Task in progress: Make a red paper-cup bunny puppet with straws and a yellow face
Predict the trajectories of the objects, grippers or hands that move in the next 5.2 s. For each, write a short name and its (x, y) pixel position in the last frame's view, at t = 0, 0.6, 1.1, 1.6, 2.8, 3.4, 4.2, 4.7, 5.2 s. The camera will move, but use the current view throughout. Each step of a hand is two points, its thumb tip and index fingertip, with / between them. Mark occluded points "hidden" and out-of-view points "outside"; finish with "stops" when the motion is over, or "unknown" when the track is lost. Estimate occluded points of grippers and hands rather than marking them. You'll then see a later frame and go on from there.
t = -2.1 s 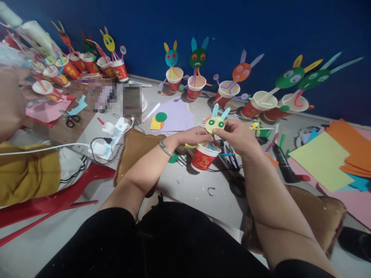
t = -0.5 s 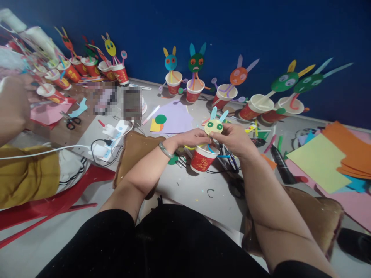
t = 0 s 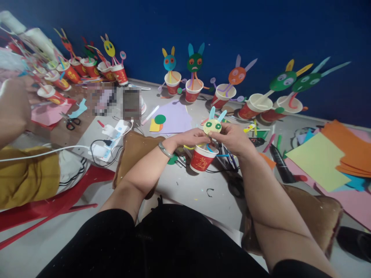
right hand: (203, 134)/(207, 133) (203, 131)/(211, 127) (199, 145)/(203, 129) (208, 141)/(207, 125) (202, 133)/(208, 132) (203, 133)/(208, 132) (202, 133)/(208, 132) (204, 131)/(208, 129) (203, 131)/(211, 131)

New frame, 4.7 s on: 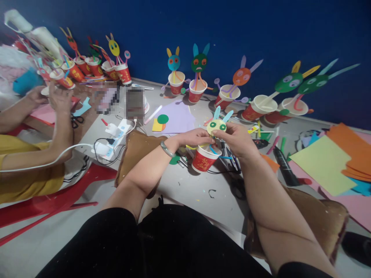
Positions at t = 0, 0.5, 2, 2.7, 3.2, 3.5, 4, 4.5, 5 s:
right hand: (208, 132)/(211, 130) (207, 131)/(214, 132) (216, 126)/(226, 129) (207, 131)/(217, 132) (206, 132)/(214, 135) (208, 133)/(216, 135) (206, 132)/(213, 134) (208, 132)/(217, 135) (208, 132)/(218, 135)

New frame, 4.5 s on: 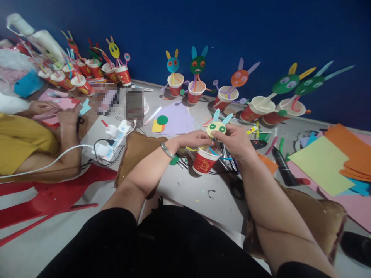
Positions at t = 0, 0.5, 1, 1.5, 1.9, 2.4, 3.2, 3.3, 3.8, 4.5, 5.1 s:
red paper-cup bunny puppet with yellow face: (207, 153) (207, 153) (207, 152) (207, 153) (207, 153) (207, 145) (204, 129) (205, 127) (216, 115) (219, 127) (222, 132)
left hand: (217, 145)/(215, 150) (218, 145)/(216, 151) (215, 142)/(216, 149) (216, 143)/(216, 150) (216, 143)/(216, 150) (218, 134)/(210, 140) (210, 111)/(209, 120) (203, 103)/(209, 117) (209, 124)/(219, 116) (223, 141)/(221, 126) (225, 151)/(228, 132)
right hand: (207, 133)/(216, 136) (207, 133)/(216, 136) (204, 131)/(212, 135) (205, 133)/(212, 135) (207, 132)/(212, 135) (221, 121)/(217, 129) (204, 143)/(204, 129) (205, 142)/(206, 126) (207, 133)/(220, 114) (236, 114)/(233, 113) (242, 110)/(242, 119)

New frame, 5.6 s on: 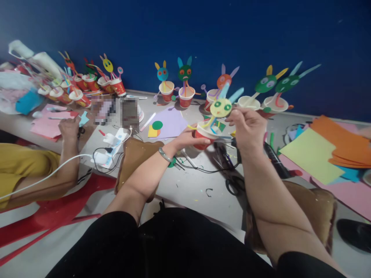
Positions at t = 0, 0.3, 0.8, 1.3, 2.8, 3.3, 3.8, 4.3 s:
red paper-cup bunny puppet with yellow face: (208, 130) (185, 110) (184, 110) (192, 116) (204, 121) stops
left hand: (212, 140)/(212, 129) (195, 114)/(187, 102) (194, 113)/(189, 102) (200, 123)/(192, 112) (194, 128)/(181, 110) (183, 123)/(175, 109) (180, 114)/(171, 101) (173, 94)/(167, 85)
right hand: (230, 108)/(230, 115) (212, 124)/(214, 121) (195, 144)/(193, 141) (201, 137)/(204, 134) (206, 129)/(206, 128) (207, 132)/(206, 129) (207, 131)/(206, 130) (208, 126)/(208, 118)

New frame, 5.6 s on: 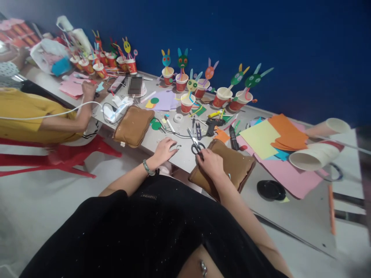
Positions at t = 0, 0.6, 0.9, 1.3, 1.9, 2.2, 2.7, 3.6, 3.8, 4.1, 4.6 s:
small curved dark green paper scrap: (179, 147) (179, 147) (179, 147) (179, 147) (179, 147) (179, 147) (159, 140) hidden hidden hidden hidden
left hand: (176, 149)/(177, 145) (178, 146)/(180, 149) (171, 146)/(172, 146) (166, 138)/(169, 137) (159, 136)/(163, 135) (156, 139)/(159, 140) (159, 141)/(160, 142) (128, 156)/(126, 161) (148, 152)/(147, 154) (167, 151)/(167, 146) (143, 160)/(142, 160)

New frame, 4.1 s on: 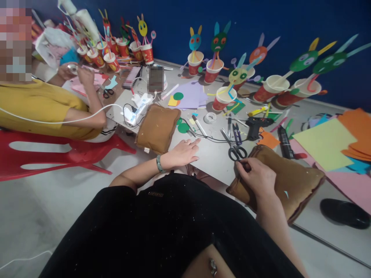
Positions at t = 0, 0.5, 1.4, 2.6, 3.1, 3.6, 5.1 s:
left hand: (196, 158)/(194, 151) (170, 169)/(168, 169) (185, 154)/(183, 156) (191, 125)/(192, 128) (189, 123)/(191, 124) (189, 123)/(192, 122) (193, 143)/(203, 137)
right hand: (238, 161)/(239, 164) (238, 161)/(239, 163) (216, 158)/(221, 152) (194, 151)/(201, 139) (199, 143)/(198, 130) (197, 145)/(198, 133) (218, 154)/(219, 142)

